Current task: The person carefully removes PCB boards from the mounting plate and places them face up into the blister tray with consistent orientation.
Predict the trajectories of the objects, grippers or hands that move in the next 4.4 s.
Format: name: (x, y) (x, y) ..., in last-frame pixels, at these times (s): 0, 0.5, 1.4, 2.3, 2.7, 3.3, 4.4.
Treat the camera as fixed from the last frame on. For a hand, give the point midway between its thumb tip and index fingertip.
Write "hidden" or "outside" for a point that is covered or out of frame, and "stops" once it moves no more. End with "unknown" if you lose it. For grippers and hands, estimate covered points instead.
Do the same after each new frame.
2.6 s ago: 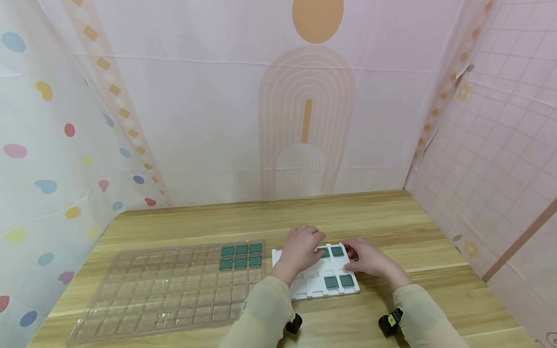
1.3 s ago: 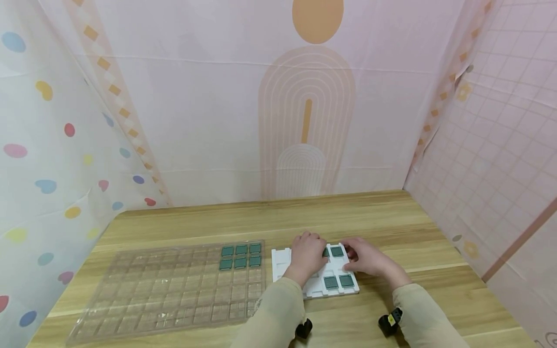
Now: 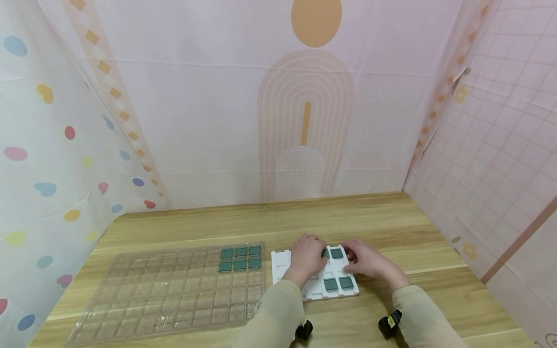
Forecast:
green square PCB board: (323, 253) (323, 252) (325, 250) (325, 248) (323, 247) (311, 246) hidden
left hand: (312, 252) (314, 250) (315, 249) (315, 248) (312, 247) (302, 245) unknown

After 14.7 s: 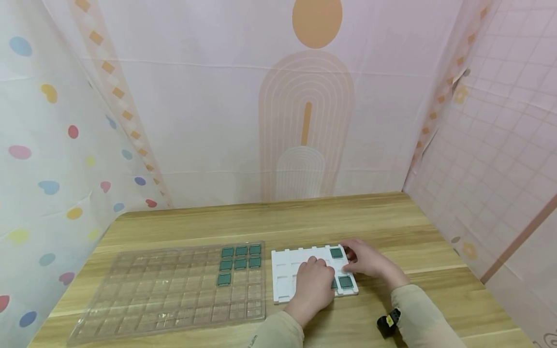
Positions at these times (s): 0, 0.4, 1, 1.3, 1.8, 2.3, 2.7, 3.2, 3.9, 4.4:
green square PCB board: (331, 283) (331, 283) (331, 283) (331, 282) (331, 278) (328, 266) (325, 259) (316, 253) (297, 254) hidden
left hand: (316, 284) (315, 283) (315, 284) (315, 284) (317, 278) (317, 266) (314, 258) (305, 251) (287, 253) unknown

